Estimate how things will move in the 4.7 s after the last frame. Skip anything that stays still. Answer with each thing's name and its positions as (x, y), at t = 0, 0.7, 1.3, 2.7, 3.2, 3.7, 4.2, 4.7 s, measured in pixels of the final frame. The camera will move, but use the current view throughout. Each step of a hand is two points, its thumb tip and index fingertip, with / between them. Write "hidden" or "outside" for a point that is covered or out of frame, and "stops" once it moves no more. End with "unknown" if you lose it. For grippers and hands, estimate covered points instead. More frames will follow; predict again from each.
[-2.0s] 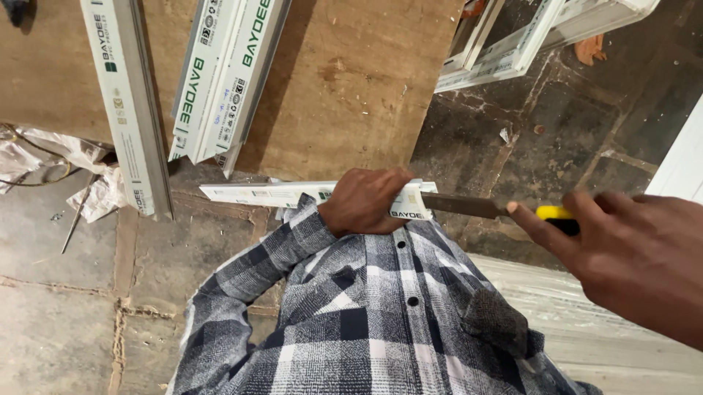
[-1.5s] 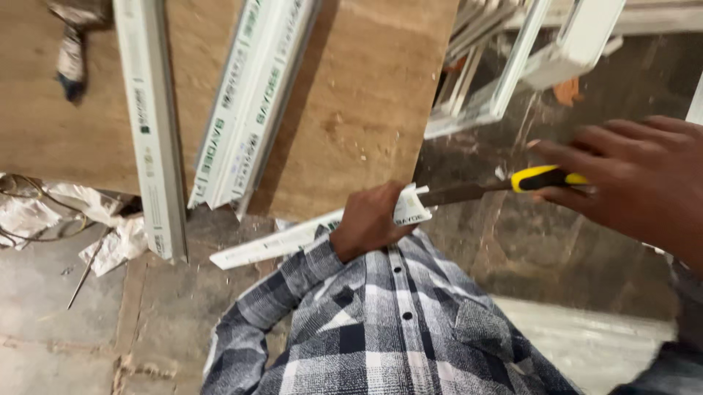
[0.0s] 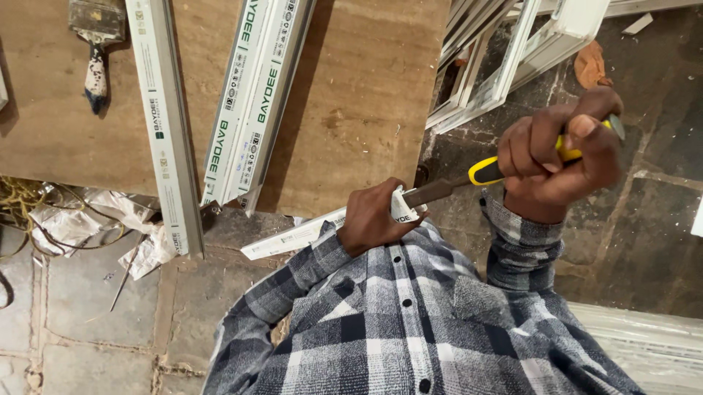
chisel with yellow and black handle: (479, 173) (482, 160) (458, 153) (474, 222) (440, 274) (401, 238) (395, 118) (394, 96)
short white mitred uPVC profile: (327, 227) (314, 233) (302, 239) (303, 233) (313, 237) (304, 222) (300, 202) (309, 189)
left hand: (423, 217)/(403, 193) (406, 195)/(411, 179) (414, 206)/(406, 151) (403, 243)/(396, 201) (394, 248)/(393, 237) (373, 232)/(366, 226) (384, 188)/(377, 183) (380, 168)/(376, 163)
right hand: (587, 121)/(582, 132) (553, 104)/(541, 124) (511, 99)/(503, 116) (466, 252)/(469, 239) (431, 330)/(458, 291) (458, 279)/(397, 267) (466, 132)/(412, 110) (432, 80)/(431, 72)

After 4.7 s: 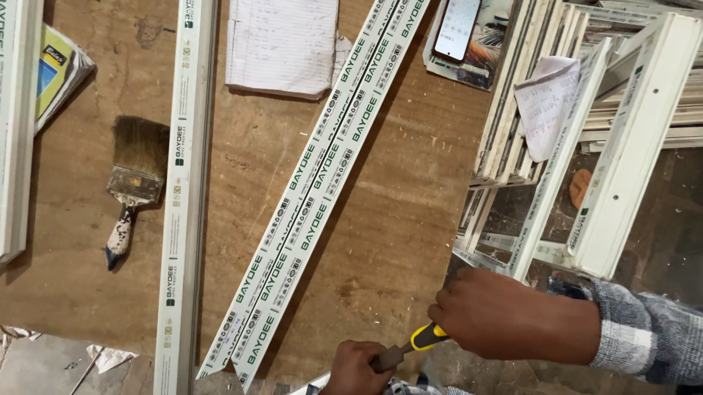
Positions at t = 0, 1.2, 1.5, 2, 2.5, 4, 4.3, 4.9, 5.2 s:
chisel with yellow and black handle: (417, 341) (420, 348) outside outside outside hidden (508, 386) (426, 324) (423, 325)
short white mitred uPVC profile: (313, 386) outside outside outside outside outside outside (348, 339) (349, 345)
left hand: (391, 369)/(387, 360) (389, 379)/(383, 369) outside outside outside outside outside (413, 230)/(387, 200) (370, 323)/(364, 291)
right hand: (458, 335)/(457, 323) (452, 338)/(456, 336) outside outside outside outside (488, 384)/(497, 387) (411, 337)/(416, 351) (411, 341)/(414, 354)

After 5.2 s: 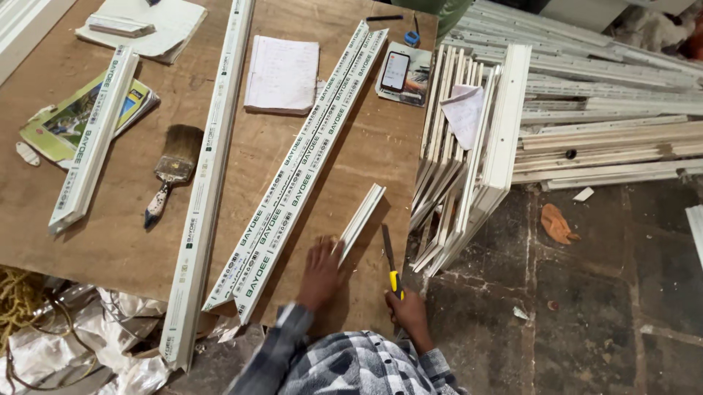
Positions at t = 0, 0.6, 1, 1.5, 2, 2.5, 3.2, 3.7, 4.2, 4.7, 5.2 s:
chisel with yellow and black handle: (393, 274) (378, 275) (376, 270) (372, 263) stops
short white mitred uPVC profile: (327, 269) (332, 248) (331, 230) (325, 229) (328, 242) stops
left hand: (347, 268)/(341, 239) (342, 266)/(344, 237) (350, 245)/(347, 219) stops
right hand: (385, 290)/(390, 304) (369, 289)/(387, 292) (366, 283)/(386, 283) (364, 270)/(382, 283) (363, 270)/(378, 283) outside outside outside outside outside outside

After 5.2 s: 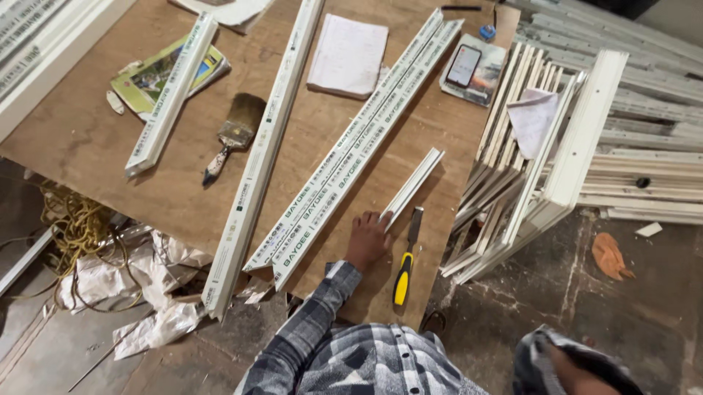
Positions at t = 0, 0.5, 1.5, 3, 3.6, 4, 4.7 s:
left hand: (389, 236)/(389, 212) (390, 236)/(390, 212) (398, 228)/(396, 219) (388, 257)/(387, 239) (385, 267)/(381, 257) (380, 261)/(381, 250) (368, 289)/(365, 279)
right hand: outside outside (450, 344)/(415, 273) (371, 347)/(397, 292) (373, 342)/(402, 301) (372, 334)/(397, 296) (358, 359)/(375, 319)

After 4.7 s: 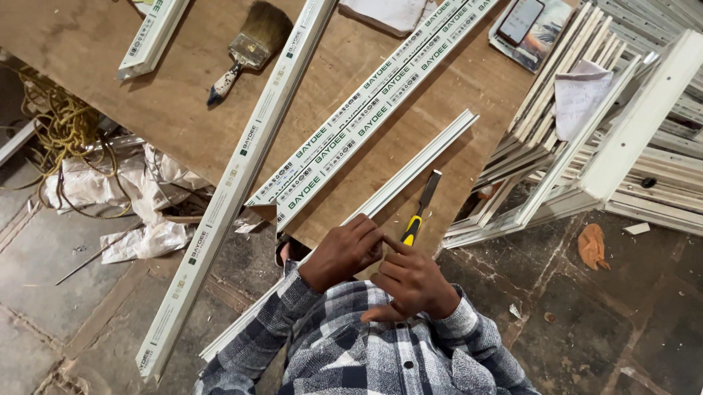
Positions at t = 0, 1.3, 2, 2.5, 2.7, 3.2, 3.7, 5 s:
chisel with yellow and black handle: (415, 221) (415, 221) (415, 221) (415, 221) (415, 221) (415, 221) (416, 217) (434, 223)
left hand: (378, 249)/(377, 239) (408, 258)/(404, 249) (400, 259)/(395, 252) (403, 254)/(398, 248) (400, 256)/(392, 250) (397, 247)/(393, 239) (367, 229)/(375, 200) (399, 209)/(398, 178)
right hand: (360, 318)/(382, 281) (436, 278)/(428, 274) (424, 278)/(422, 272) (431, 277)/(423, 275) (425, 280)/(420, 275) (428, 266)/(418, 268) (393, 234)/(400, 211) (414, 268)/(412, 239)

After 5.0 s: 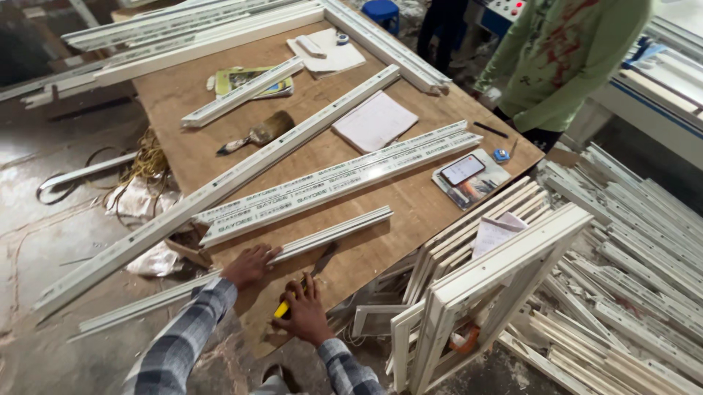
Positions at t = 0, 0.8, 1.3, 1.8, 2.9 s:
chisel with yellow and black handle: (301, 287) (290, 392) outside outside outside
left hand: (282, 266)/(290, 241) (236, 383)/(246, 366) outside outside outside
right hand: (266, 320)/(278, 295) outside outside outside outside

